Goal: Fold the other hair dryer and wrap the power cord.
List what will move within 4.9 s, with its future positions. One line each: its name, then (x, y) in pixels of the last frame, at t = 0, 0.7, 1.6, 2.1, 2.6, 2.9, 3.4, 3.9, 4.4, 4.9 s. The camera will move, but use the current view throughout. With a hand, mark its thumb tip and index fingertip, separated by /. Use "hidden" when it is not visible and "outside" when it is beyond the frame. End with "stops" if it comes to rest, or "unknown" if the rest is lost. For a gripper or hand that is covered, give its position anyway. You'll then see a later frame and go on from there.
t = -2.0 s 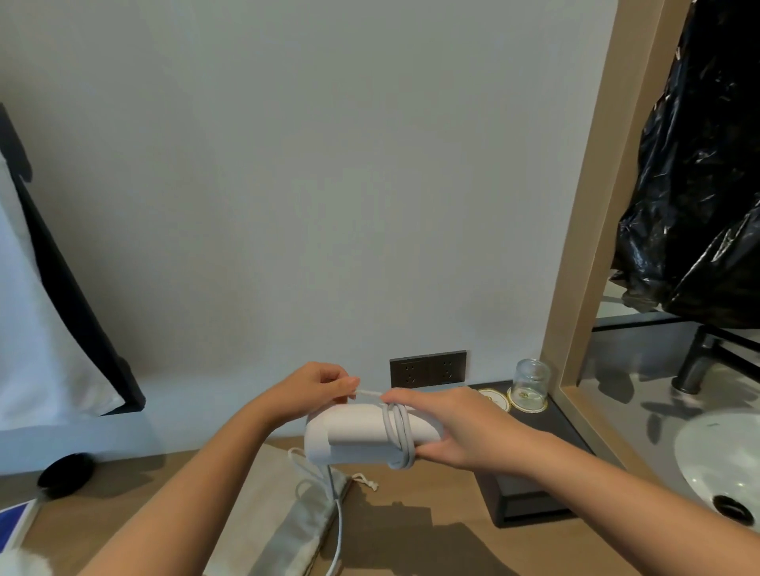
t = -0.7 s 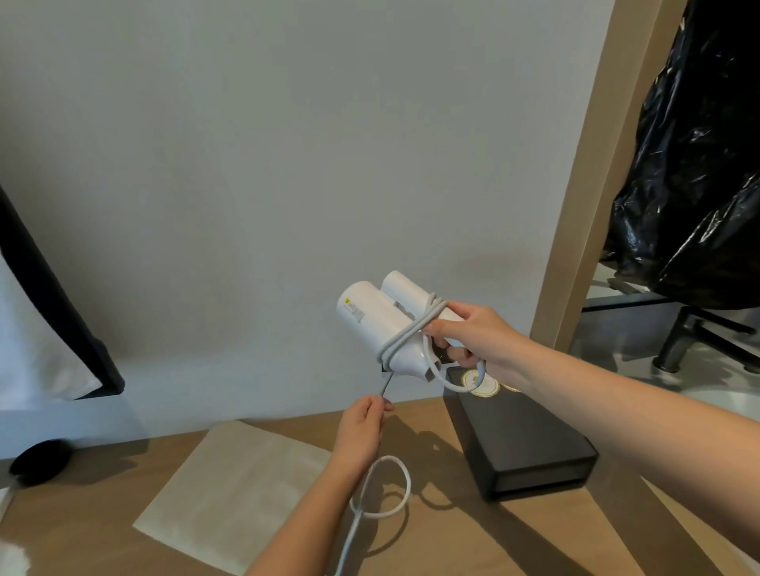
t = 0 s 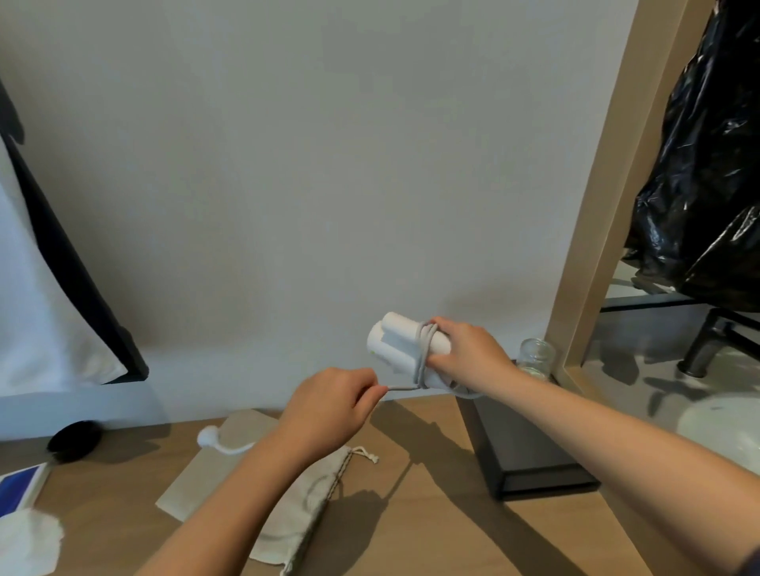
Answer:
white hair dryer with cord: (412, 348) (371, 438) (368, 448) (385, 391) (370, 323) (376, 303) (388, 301) (400, 298) (405, 299) (413, 287)
left hand: (383, 378)/(365, 399) (377, 378)/(354, 372) (376, 390)/(379, 391) (306, 324)/(309, 337) (338, 380)/(347, 384) (356, 366)/(363, 378) (325, 369)/(329, 368) (319, 374)/(323, 377) (308, 374)/(290, 348) (317, 359)/(307, 381)
right hand: (426, 354)/(423, 328) (397, 435)/(370, 392) (401, 458)/(369, 398) (411, 385)/(389, 346) (406, 306)/(415, 317) (417, 290)/(423, 298) (428, 293)/(433, 304) (438, 292)/(441, 303) (444, 294)/(449, 306) (454, 284)/(456, 292)

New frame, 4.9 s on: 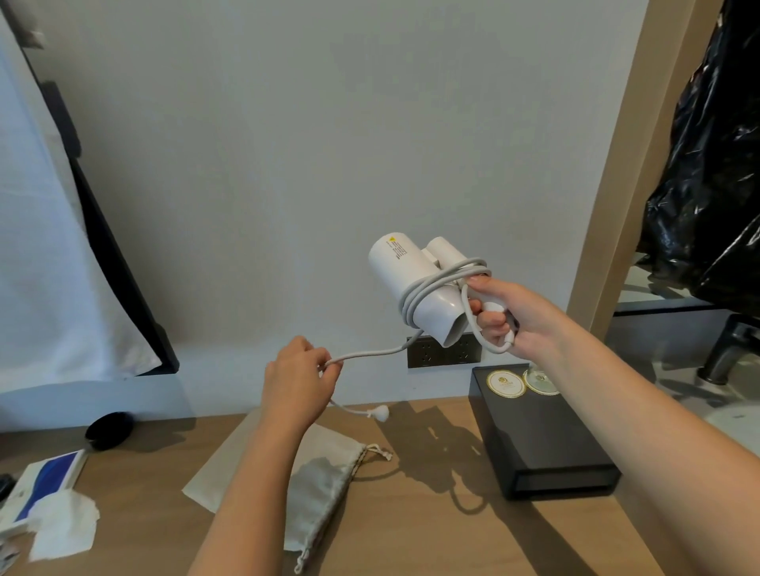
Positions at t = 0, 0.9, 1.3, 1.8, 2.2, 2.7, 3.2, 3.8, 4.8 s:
white hair dryer with cord: (426, 286) (397, 306) (417, 321) (415, 377) (396, 411) (382, 449) (372, 438) (383, 418) (381, 357)
left hand: (336, 353)/(326, 373) (342, 361)/(342, 385) (353, 364)/(344, 385) (379, 381)/(362, 374) (397, 390)/(377, 370) (389, 364)/(370, 356) (389, 351)/(362, 350) (408, 318)/(402, 321) (408, 448)/(409, 450)
right hand: (465, 283)/(467, 291) (444, 301)/(443, 306) (457, 313)/(450, 318) (428, 359)/(409, 340) (418, 416)/(399, 368) (417, 464)/(392, 395) (403, 465)/(386, 363) (400, 440)/(405, 375) (408, 346)/(408, 365)

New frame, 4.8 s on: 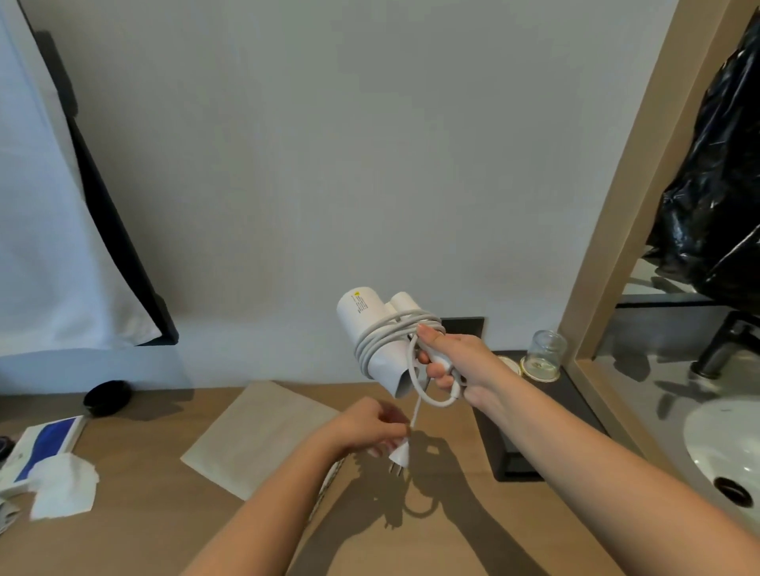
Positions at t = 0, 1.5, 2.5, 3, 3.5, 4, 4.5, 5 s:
white hair dryer with cord: (385, 338) (407, 476) (395, 476) (396, 474) (388, 472) (395, 455) (398, 449) (401, 451)
left hand: (407, 428)/(409, 430) (422, 536)/(431, 541) (417, 537)/(420, 550) (385, 530)/(389, 531) (369, 501)/(380, 499) (387, 507)/(398, 502) (399, 542)/(407, 537) (422, 522)/(400, 522)
right hand: (414, 329)/(412, 347) (425, 483)/(435, 488) (409, 491)/(427, 471) (408, 484)/(424, 472) (405, 475)/(423, 474) (417, 458)/(428, 464) (420, 464)/(425, 473) (420, 478)/(422, 468)

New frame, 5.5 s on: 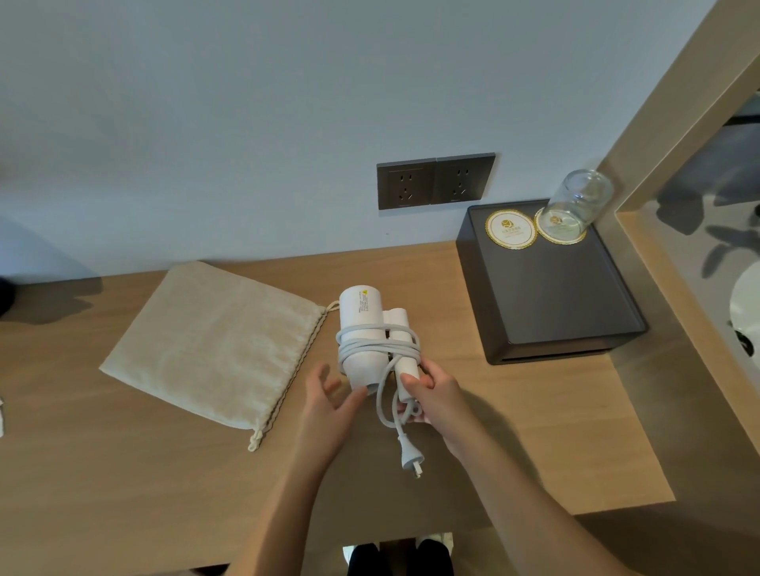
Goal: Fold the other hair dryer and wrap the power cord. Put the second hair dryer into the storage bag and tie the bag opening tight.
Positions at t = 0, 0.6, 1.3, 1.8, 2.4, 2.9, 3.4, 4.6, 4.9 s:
white hair dryer with cord: (374, 340) (411, 320) (410, 314) (407, 317) (407, 317) (411, 315) (411, 317) (393, 424) (389, 405)
beige drawstring storage bag: (217, 342) (217, 342) (215, 339) (232, 340) (275, 352) (283, 354) (285, 349) (271, 336) (275, 338)
left hand: (374, 384)/(332, 361) (411, 350)/(380, 310) (292, 406)/(268, 373) (254, 432)/(273, 400) (274, 450)/(286, 425) (303, 440)/(307, 421) (287, 424)/(291, 417) (342, 331)/(331, 347) (363, 365)/(355, 375)
right hand: (403, 375)/(403, 356) (439, 352)/(438, 333) (378, 356)/(380, 311) (330, 371)/(312, 356) (350, 394)/(341, 381) (447, 364)/(460, 348) (428, 345)/(445, 339) (438, 436)/(432, 425) (425, 423)/(422, 422)

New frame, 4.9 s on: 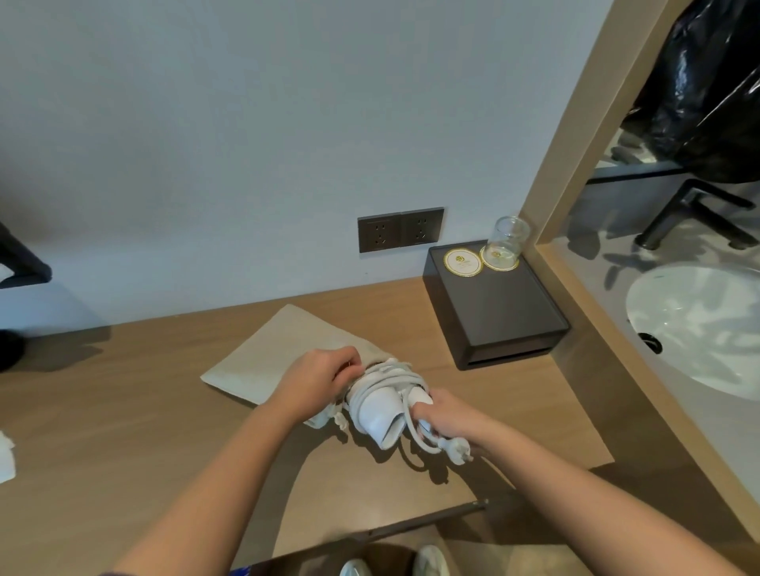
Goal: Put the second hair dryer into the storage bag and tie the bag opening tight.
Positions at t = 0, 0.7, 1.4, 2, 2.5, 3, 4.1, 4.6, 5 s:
white hair dryer with cord: (382, 398) (359, 389) (331, 409) (323, 415) (339, 415) (336, 419) hidden hidden (328, 374)
beige drawstring storage bag: (285, 354) (304, 354) (305, 356) (299, 351) (298, 369) (300, 374) (306, 363) (309, 371) (313, 350)
left hand: (360, 365)/(354, 374) (341, 371)/(338, 380) (325, 366)/(324, 379) (321, 361)/(318, 377) (334, 397)/(302, 397) (291, 415)/(290, 401) (333, 402)/(306, 368) (279, 443)/(288, 438) (265, 370)/(261, 369)
right hand: (411, 409)/(409, 412) (388, 409)/(386, 418) (341, 398)/(338, 411) (324, 403)/(322, 403) (364, 405)/(373, 415) (371, 404)/(355, 376) (377, 400)/(356, 392) (390, 382)/(367, 384) (385, 335)/(380, 351)

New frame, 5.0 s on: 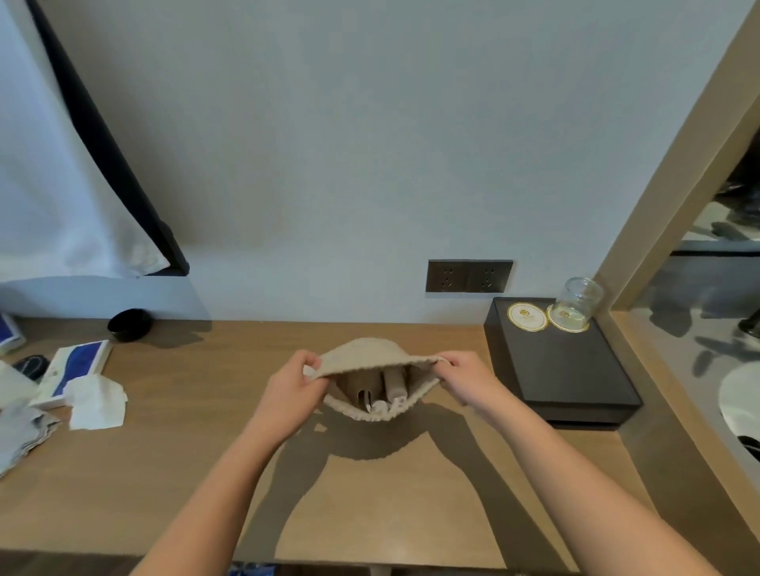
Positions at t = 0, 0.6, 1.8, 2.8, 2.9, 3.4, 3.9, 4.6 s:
beige drawstring storage bag: (370, 366) (410, 405) stops
left hand: (327, 374)/(325, 371) (345, 340)/(341, 334) (299, 322)/(291, 346) (342, 341)/(343, 354) (348, 335)/(341, 369) (361, 323)/(339, 355) (344, 320)/(324, 351) (397, 332)/(375, 362)
right hand: (437, 366)/(430, 381) (481, 340)/(482, 348) (522, 330)/(513, 319) (447, 335)/(459, 366) (449, 337)/(458, 366) (453, 331)/(470, 362) (475, 334)/(481, 361) (438, 337)/(452, 364)

